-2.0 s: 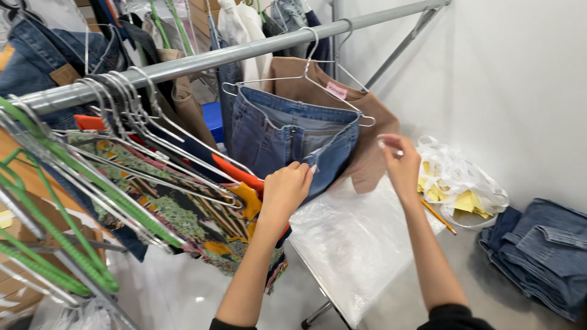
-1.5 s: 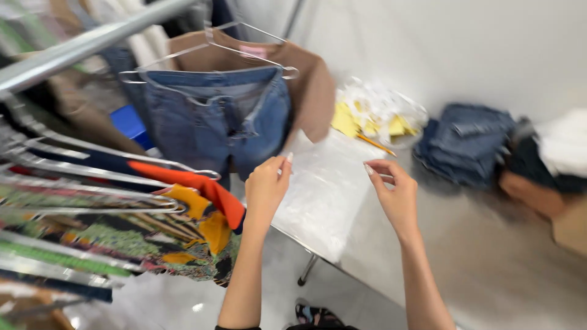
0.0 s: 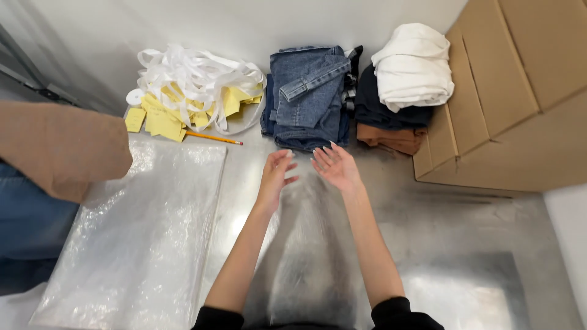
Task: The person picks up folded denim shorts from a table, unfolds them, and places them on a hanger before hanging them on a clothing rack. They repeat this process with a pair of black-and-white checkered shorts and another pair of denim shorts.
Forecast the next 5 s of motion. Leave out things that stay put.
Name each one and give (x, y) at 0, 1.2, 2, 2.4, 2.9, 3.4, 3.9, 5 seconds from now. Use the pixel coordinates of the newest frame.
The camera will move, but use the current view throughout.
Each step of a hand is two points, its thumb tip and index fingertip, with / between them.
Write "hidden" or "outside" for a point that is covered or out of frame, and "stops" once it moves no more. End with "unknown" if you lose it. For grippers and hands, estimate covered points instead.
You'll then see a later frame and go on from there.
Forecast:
dark faded jeans with embellished pocket: (310, 93) (309, 153) (261, 294) outside outside outside outside outside
left hand: (291, 155)/(288, 154) (290, 179)/(277, 162) outside/(251, 271) outside outside outside outside outside
right hand: (330, 145)/(325, 148) (345, 195)/(347, 179) outside/(291, 302) outside outside outside outside outside

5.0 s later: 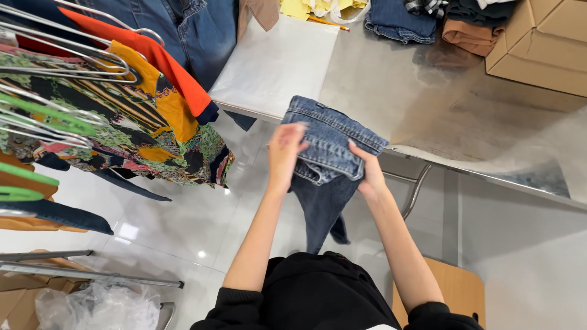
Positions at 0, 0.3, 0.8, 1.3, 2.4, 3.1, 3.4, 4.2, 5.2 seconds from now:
dark faded jeans with embellished pocket: (328, 160) (326, 156) (298, 164) (289, 159) (293, 161) (283, 172) (277, 170) (210, 134) (200, 140)
left hand: (305, 126)/(302, 125) (296, 133)/(294, 141) (287, 125)/(281, 133) (297, 138)/(272, 127) (215, 145)/(220, 137) (191, 150)/(191, 140) (195, 134)/(200, 121) (164, 98)/(135, 76) (164, 93)/(161, 83)
right hand: (348, 143)/(345, 143) (356, 134)/(348, 139) (328, 163)/(320, 137) (316, 145)/(324, 145) (375, 125)/(377, 117) (355, 106)/(348, 104) (305, 92)/(301, 99) (182, 78)/(159, 50) (175, 82)/(159, 48)

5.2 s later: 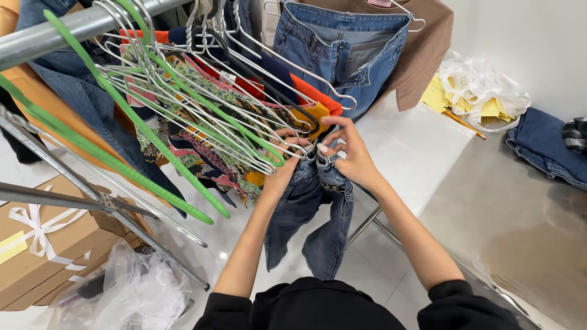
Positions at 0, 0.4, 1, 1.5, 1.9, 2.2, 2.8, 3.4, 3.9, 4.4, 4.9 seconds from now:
dark faded jeans with embellished pocket: (314, 202) (312, 200) (310, 197) (316, 192) (320, 186) (315, 195) (313, 200) (388, 238) (410, 283) (419, 320) (422, 320)
white wire hanger: hidden hidden hidden (267, 93) (268, 86) (253, 91) (279, 96) (454, 129) (426, 232) (451, 266) (479, 281)
left hand: (302, 147)/(306, 140) (303, 145)/(306, 137) (295, 149)/(291, 137) (289, 145)/(291, 141) (300, 141)/(303, 137) (294, 149)/(298, 144) (296, 149)/(299, 146) (328, 173)/(331, 170) (354, 200)/(336, 164) (369, 200)/(361, 177) (359, 200)/(368, 186)
right hand: (320, 147)/(323, 117) (311, 155)/(312, 122) (319, 118)/(311, 124) (343, 103)/(334, 116) (347, 95)/(337, 109) (325, 114)/(319, 131) (357, 124)/(348, 138) (526, 226)/(507, 230) (575, 320)/(556, 329) outside outside

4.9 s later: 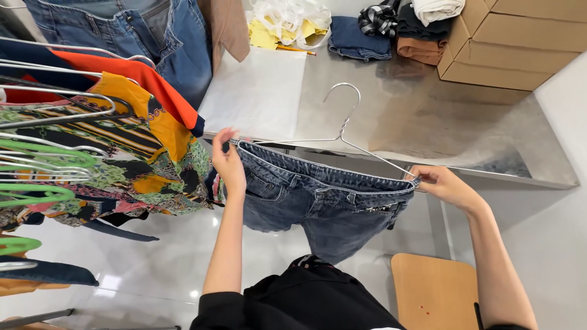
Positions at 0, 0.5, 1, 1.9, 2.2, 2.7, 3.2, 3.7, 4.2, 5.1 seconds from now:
dark faded jeans with embellished pocket: (321, 200) (329, 191) (333, 196) (312, 197) (310, 206) (298, 199) (244, 159) (173, 110) (167, 85) (116, 72)
white wire hanger: (338, 147) (364, 135) (373, 137) (333, 137) (347, 167) (280, 142) (210, 95) (142, 44) (108, 25) outside
left hand: (232, 145)/(229, 129) (249, 144)/(251, 142) (262, 156)/(267, 152) (238, 148)/(240, 146) (276, 167)/(275, 159) (201, 117)/(177, 117) (191, 114)/(161, 122) (131, 25)/(135, 23) (104, 13)/(92, 9) outside
right hand: (408, 188)/(411, 189) (465, 140)/(452, 172) (458, 135)/(460, 166) (400, 147)/(414, 162) (347, 158)/(348, 163) (280, 140)/(278, 133) (203, 84)/(204, 82) (137, 34)/(142, 28) (190, 62)/(177, 56) (159, 23)/(153, 14)

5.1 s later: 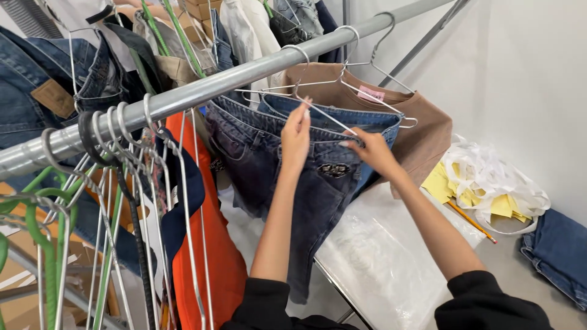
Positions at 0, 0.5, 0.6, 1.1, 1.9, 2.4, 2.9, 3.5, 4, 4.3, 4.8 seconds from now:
dark faded jeans with embellished pocket: (280, 170) (274, 172) (268, 172) (263, 161) (286, 170) (304, 159) (325, 152) (325, 154) (320, 149) (315, 152) (318, 155)
white wire hanger: (295, 101) (293, 100) (292, 100) (286, 99) (298, 101) (331, 90) (354, 84) (357, 84) (356, 79) stops
light blue jeans on a hanger: (344, 124) (344, 124) (344, 124) (344, 124) (347, 129) (363, 117) (379, 110) (377, 112) (373, 100) (364, 100) (359, 105)
brown top on a hanger: (399, 115) (399, 115) (399, 115) (399, 115) (398, 108) (398, 106) (416, 96) (418, 101) stops
left hand: (306, 111)/(309, 96) (336, 151)/(303, 116) (328, 148)/(297, 117) (316, 144)/(293, 124) (340, 154)/(313, 131) (366, 143)/(345, 120) (382, 133)/(363, 112) (379, 142)/(364, 111) (392, 142)/(383, 131) (387, 143)/(381, 137) (383, 140)/(381, 139)
right hand: (345, 145)/(345, 135) (351, 166)/(349, 143) (346, 159)/(343, 139) (348, 145)/(343, 140) (386, 114)/(394, 105) (414, 107)/(421, 118) (420, 106)/(428, 115) (428, 113)/(435, 110) (440, 124)/(452, 109) (411, 107)/(426, 88) (412, 111)/(413, 105)

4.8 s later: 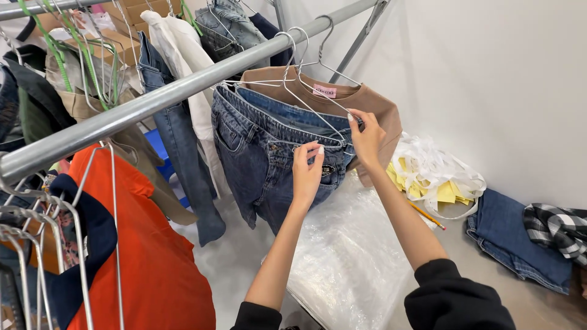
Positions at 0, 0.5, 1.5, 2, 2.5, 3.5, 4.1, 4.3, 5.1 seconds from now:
black-and-white checkered shorts: (557, 230) (557, 230) (557, 230) (557, 230) (557, 230) (546, 234) outside outside outside
light blue jeans on a hanger: (303, 116) (303, 109) (346, 145) (346, 145) (346, 145) (346, 145) (346, 145) (346, 145) hidden
left hand: (321, 149)/(321, 147) (318, 154)/(319, 150) (403, 208)/(407, 208) (475, 244)/(480, 250) (558, 282)/(560, 289) (514, 267)/(515, 272) (500, 303)/(500, 293) (497, 306)/(489, 299) outside
right hand: (348, 116)/(347, 111) (348, 118)/(348, 114) (490, 284)/(493, 274) outside outside (548, 247)/(541, 254) (547, 322)/(537, 304) outside outside

